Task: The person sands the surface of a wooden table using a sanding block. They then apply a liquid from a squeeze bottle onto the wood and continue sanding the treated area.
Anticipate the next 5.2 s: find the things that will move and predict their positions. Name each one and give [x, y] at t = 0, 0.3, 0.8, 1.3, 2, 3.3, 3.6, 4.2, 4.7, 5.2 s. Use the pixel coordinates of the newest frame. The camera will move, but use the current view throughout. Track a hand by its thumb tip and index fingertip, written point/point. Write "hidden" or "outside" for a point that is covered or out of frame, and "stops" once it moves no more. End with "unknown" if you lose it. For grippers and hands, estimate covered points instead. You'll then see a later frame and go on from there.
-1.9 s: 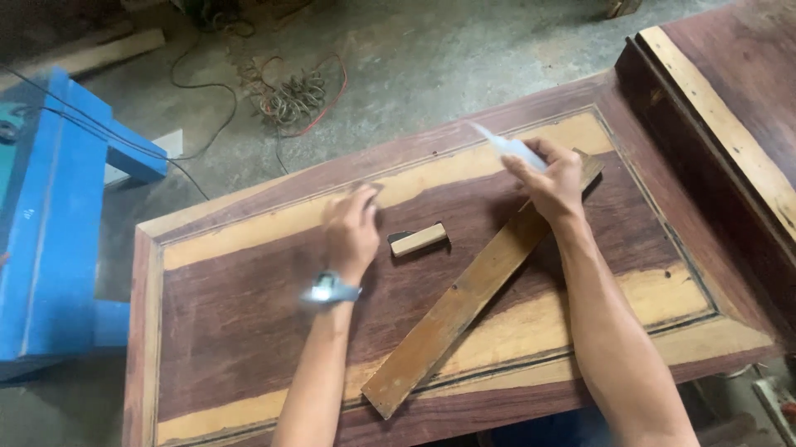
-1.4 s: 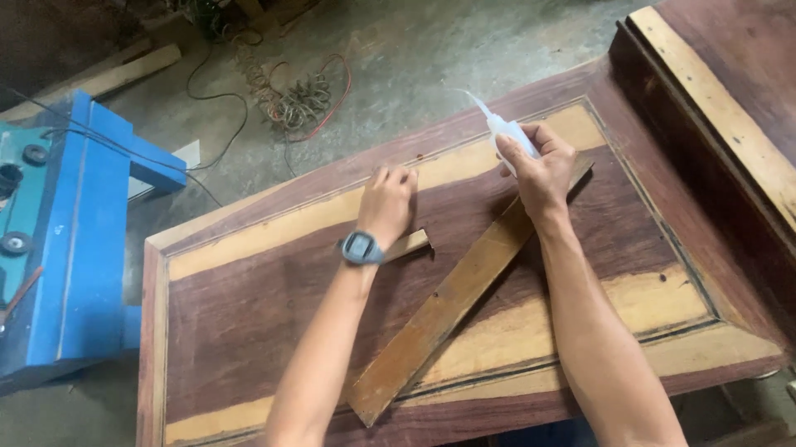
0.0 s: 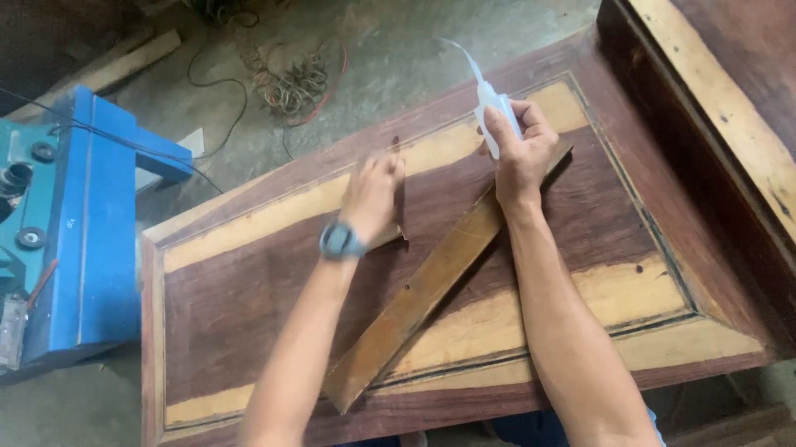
white squeeze bottle with long thin nozzle: [496, 123] [497, 122] [500, 119] [499, 118] [500, 120] [505, 125] [499, 126] [497, 129] [487, 122] [447, 147]
folded brown sandpaper piece: [384, 158] [375, 140] [379, 142] [384, 158] [375, 129] [391, 126] [386, 169] [383, 137] [258, 242] [260, 242]
left hand: [389, 184]/[405, 168] [388, 158]/[395, 141] [393, 161]/[400, 140] [395, 179]/[404, 158] [391, 143]/[395, 131] [410, 141]/[411, 134] [413, 175]/[418, 161] [403, 146]/[404, 132] [267, 269]/[265, 224] [264, 256]/[264, 246]
right hand: [486, 106]/[492, 104] [487, 105]/[494, 103] [492, 106]/[497, 103] [492, 104]/[497, 102] [494, 108]/[500, 107] [501, 113]/[507, 120] [494, 112]/[501, 119] [490, 115]/[498, 117] [476, 126]/[488, 101] [444, 140]/[444, 111]

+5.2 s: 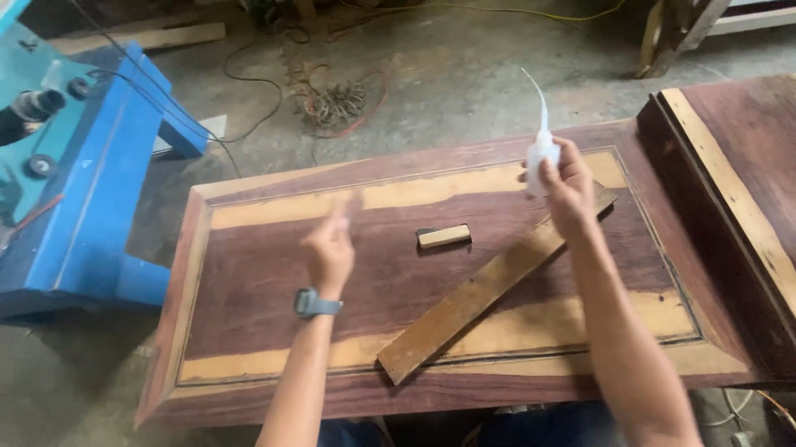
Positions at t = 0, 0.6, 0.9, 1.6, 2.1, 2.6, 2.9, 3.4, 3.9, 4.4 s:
white squeeze bottle with long thin nozzle: [542, 164] [561, 187] [558, 186] [555, 184] [558, 182] [561, 183] [560, 181] [563, 180] [568, 180] [595, 166]
folded brown sandpaper piece: [347, 209] [447, 178] [455, 168] [455, 167] [443, 159] [441, 153] [443, 156] [442, 146] [445, 148] [448, 158]
left hand: [346, 222]/[350, 213] [459, 186]/[459, 178] [462, 177]/[469, 168] [463, 176]/[471, 161] [448, 178]/[460, 164] [453, 167]/[460, 155] [453, 176]/[463, 161] [452, 160]/[459, 146] [459, 170]/[465, 149] [455, 177]/[469, 159]
right hand: [545, 157]/[545, 137] [548, 190]/[562, 175] [546, 188]/[557, 174] [542, 187]/[553, 174] [546, 185]/[557, 173] [548, 183]/[560, 172] [549, 181]/[561, 170] [554, 180]/[564, 170] [559, 179]/[569, 170] [590, 166]/[597, 152]

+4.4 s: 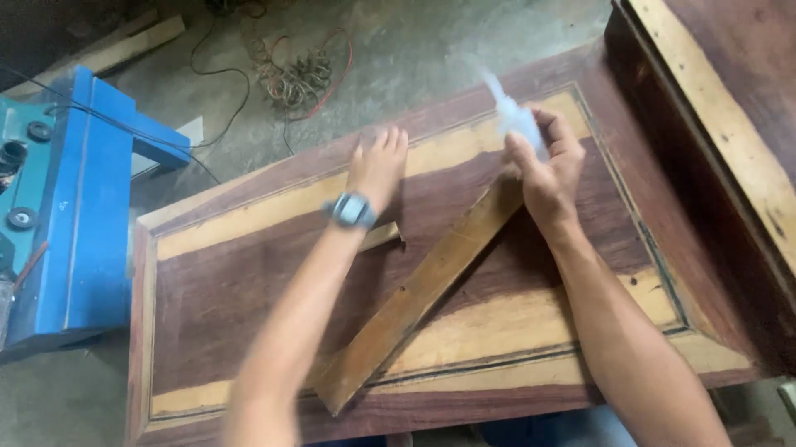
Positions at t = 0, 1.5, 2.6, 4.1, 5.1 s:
white squeeze bottle with long thin nozzle: [521, 129] [532, 124] [550, 120] [408, 215] [229, 316]
folded brown sandpaper piece: [379, 137] [379, 152] [382, 116] [212, 279] [256, 214]
left hand: [391, 157]/[405, 133] [392, 175]/[404, 149] [401, 127]/[406, 109] [197, 287]/[192, 276] [244, 225]/[246, 219]
right hand: [512, 131]/[524, 108] [525, 120]/[543, 92] [546, 117]/[560, 94] [419, 229]/[418, 192] [271, 233]/[261, 196]

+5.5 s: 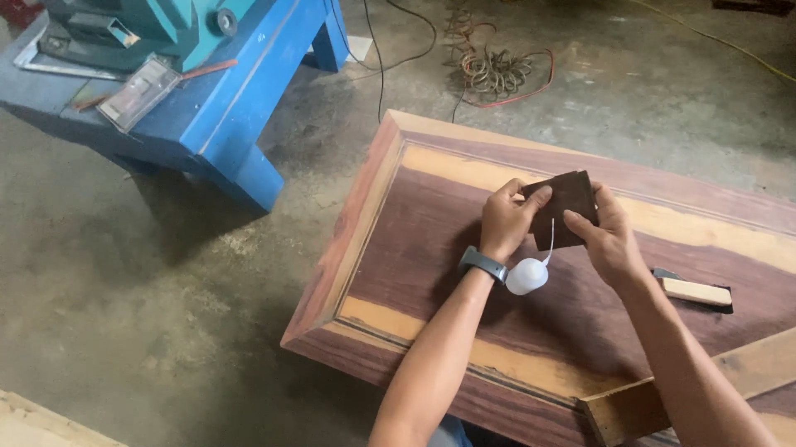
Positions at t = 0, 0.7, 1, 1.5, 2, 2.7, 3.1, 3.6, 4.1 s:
white squeeze bottle with long thin nozzle: [527, 276] [527, 276] [527, 276] [527, 276] [527, 276] [527, 276] [527, 276] [510, 234] [455, 161]
folded brown sandpaper piece: [561, 210] [591, 213] [569, 174] [556, 195] [538, 168] [525, 170] [551, 198] [552, 199] [524, 176]
left hand: [552, 189]/[538, 196] [372, 170]/[351, 157] [371, 174]/[356, 176] [370, 171]/[354, 172] [370, 172]/[352, 174] [368, 169]/[351, 170] [455, 202]/[450, 178] [522, 260]/[518, 239] [462, 170]/[449, 139]
right hand: [564, 209]/[569, 187] [585, 240]/[564, 216] [562, 194]/[546, 174] [559, 214]/[537, 196] [533, 186]/[515, 166] [534, 184]/[504, 169] [564, 230]/[531, 197] [551, 226]/[532, 195] [505, 190]/[502, 176]

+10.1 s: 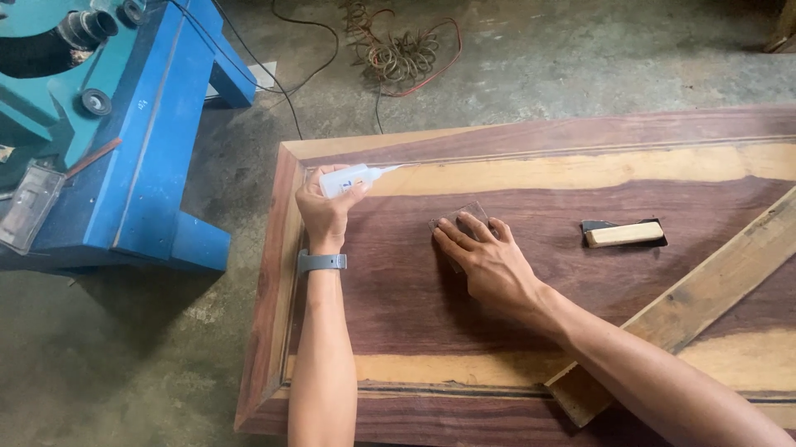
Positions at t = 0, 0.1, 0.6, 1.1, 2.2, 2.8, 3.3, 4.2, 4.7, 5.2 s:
white squeeze bottle with long thin nozzle: [347, 180] [346, 180] [346, 181] [348, 181] [348, 181] [348, 181] [348, 182] [311, 172] [267, 186] [279, 184]
folded brown sandpaper piece: [460, 226] [460, 226] [460, 226] [461, 226] [460, 226] [460, 226] [459, 227] [446, 193] [453, 205] [449, 178]
left hand: [372, 184]/[350, 172] [372, 185]/[351, 172] [373, 185]/[351, 172] [372, 185]/[351, 173] [374, 185]/[352, 173] [372, 184]/[351, 172] [371, 184]/[350, 174] [323, 175]/[301, 165] [277, 174]/[248, 187] [295, 183]/[272, 181]
right hand: [480, 267]/[437, 234] [480, 266]/[437, 233] [480, 268]/[438, 235] [482, 268]/[438, 233] [479, 267]/[438, 234] [480, 268]/[438, 235] [480, 267]/[438, 233] [438, 227]/[420, 192] [454, 234]/[428, 207] [455, 202]/[429, 175]

